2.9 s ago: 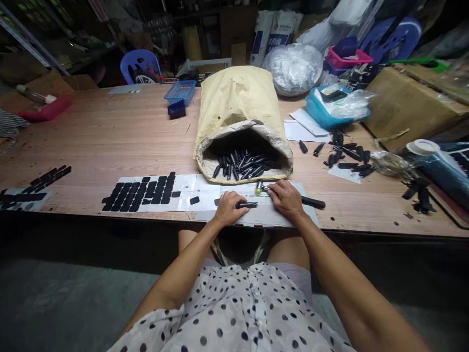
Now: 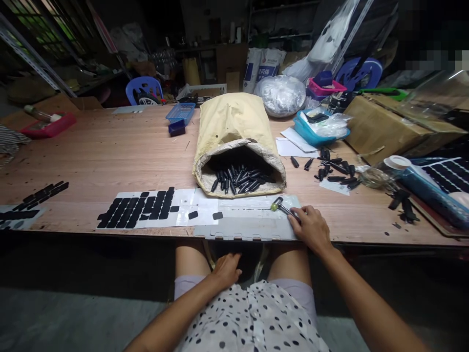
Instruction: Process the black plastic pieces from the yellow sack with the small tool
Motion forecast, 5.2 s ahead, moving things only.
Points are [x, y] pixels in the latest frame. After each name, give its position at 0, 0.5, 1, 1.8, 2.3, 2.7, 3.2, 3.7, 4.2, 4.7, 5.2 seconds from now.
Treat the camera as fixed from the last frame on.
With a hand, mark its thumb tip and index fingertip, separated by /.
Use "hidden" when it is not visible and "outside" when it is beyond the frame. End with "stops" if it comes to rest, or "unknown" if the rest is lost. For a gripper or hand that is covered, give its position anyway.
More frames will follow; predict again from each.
small mallet with yellow tip and black handle: [295, 216] [293, 213] [295, 215] [261, 228] [285, 213] [289, 206] [289, 206] [288, 205] [288, 206] [288, 206] [266, 222]
glossy black plastic piece: [215, 186] [215, 181] [243, 214] [243, 213] [245, 214] [244, 214] hidden hidden hidden hidden hidden
glossy black plastic piece: hidden hidden hidden hidden hidden hidden [215, 177] [215, 177] [216, 175] [245, 213] [246, 213]
left hand: [240, 272]/[244, 261] [215, 185]/[214, 185] [245, 217]/[245, 214] [246, 217]/[246, 214] [247, 218]/[247, 213] [246, 217]/[245, 213] [244, 266]/[245, 260] [235, 204]/[239, 207] [215, 179]/[215, 178] [243, 217]/[244, 213] [245, 216]/[246, 212]
right hand: [289, 215]/[287, 211] [290, 212]/[287, 210] [292, 212]/[288, 208] [259, 223]/[251, 216] [281, 211]/[276, 203] [285, 202]/[282, 196] [284, 203]/[282, 197] [283, 203]/[281, 197] [283, 203]/[281, 197] [283, 203]/[282, 196] [264, 219]/[255, 209]

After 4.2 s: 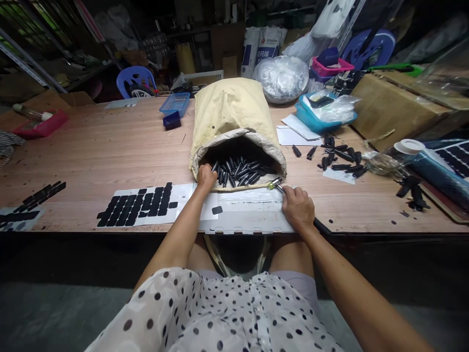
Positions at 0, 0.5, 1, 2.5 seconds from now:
small mallet with yellow tip and black handle: [289, 198] [290, 197] [267, 214] [288, 197]
glossy black plastic piece: [215, 168] [245, 206] [247, 206] [261, 259]
left hand: [214, 173]/[213, 171] [243, 210]/[245, 206] [245, 209]/[247, 205] [255, 258]/[257, 254]
right hand: [285, 194]/[282, 188] [285, 194]/[283, 187] [264, 211]/[255, 202] [282, 193]/[278, 187]

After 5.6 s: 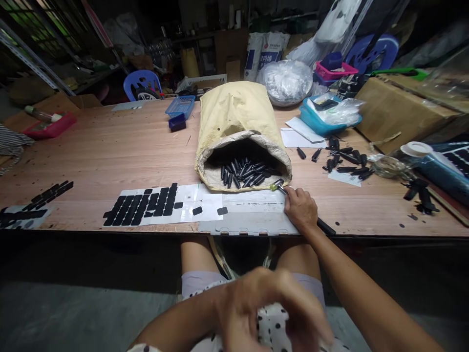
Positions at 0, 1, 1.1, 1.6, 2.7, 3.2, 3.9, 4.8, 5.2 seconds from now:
small mallet with yellow tip and black handle: [292, 199] [290, 201] [291, 201] [290, 200] [277, 215] [268, 222] [295, 202] stops
glossy black plastic piece: hidden hidden hidden [221, 174] [249, 207] [248, 207] [250, 207] hidden hidden
right hand: [287, 196]/[284, 190] [285, 197]/[281, 190] [285, 196]/[281, 191] [285, 196]/[282, 190] [274, 212]/[265, 201] [265, 216]/[257, 208] [289, 199]/[284, 192] [286, 199]/[282, 192] [286, 199]/[282, 192]

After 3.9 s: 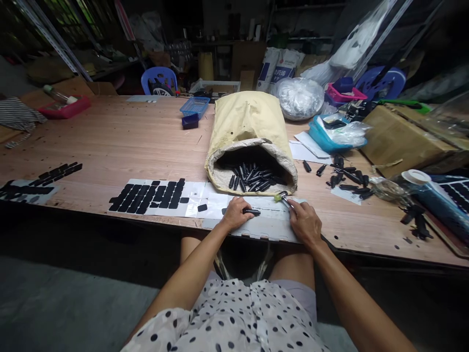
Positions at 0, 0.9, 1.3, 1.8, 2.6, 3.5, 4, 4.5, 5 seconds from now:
small mallet with yellow tip and black handle: [295, 211] [291, 211] [292, 210] [292, 212] [269, 222] [297, 204] [292, 205] stops
glossy black plastic piece: hidden [240, 185] [240, 185] [247, 197] [249, 211] [253, 211] [258, 267] hidden hidden
right hand: [291, 208]/[286, 201] [287, 207]/[284, 200] [287, 208]/[284, 200] [286, 207]/[283, 200] [265, 219]/[258, 210] [290, 202]/[284, 194] stops

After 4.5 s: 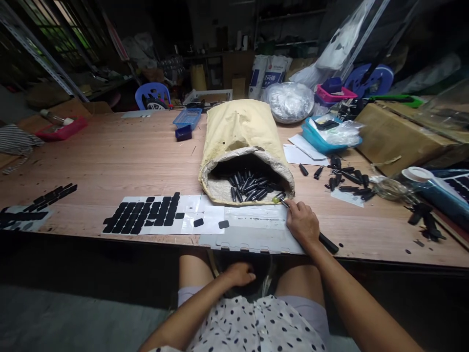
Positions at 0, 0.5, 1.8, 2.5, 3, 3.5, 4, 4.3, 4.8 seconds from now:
small mallet with yellow tip and black handle: [295, 211] [293, 211] [272, 234] [283, 229] [293, 215] stops
glossy black plastic piece: hidden [232, 192] [250, 220] [251, 220] [255, 232] hidden hidden hidden hidden
glossy black plastic piece: hidden hidden hidden hidden hidden [238, 194] [236, 193] [236, 195] [247, 221]
left hand: [257, 281]/[257, 278] [232, 193]/[230, 195] [250, 223]/[251, 219] [250, 224]/[251, 219] [255, 241]/[256, 237] [242, 265]/[243, 258] [238, 195]/[236, 197] [239, 196]/[235, 196] [247, 226]/[249, 220]
right hand: [289, 209]/[285, 201] [287, 209]/[283, 201] [268, 231]/[259, 220] [278, 226]/[270, 216] [287, 212]/[281, 204] stops

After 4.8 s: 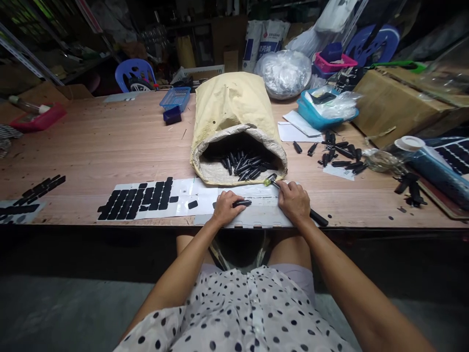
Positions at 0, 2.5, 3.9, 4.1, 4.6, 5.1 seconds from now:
small mallet with yellow tip and black handle: [286, 193] [289, 191] [287, 191] [272, 208] [269, 214] [290, 190]
left hand: [242, 207]/[244, 201] [245, 253]/[247, 247] [245, 205]/[245, 200] stops
right hand: [280, 191]/[276, 184] [282, 189]/[280, 182] [280, 190]/[274, 181] [266, 205]/[257, 196] [264, 211]/[256, 202] [284, 186]/[279, 181]

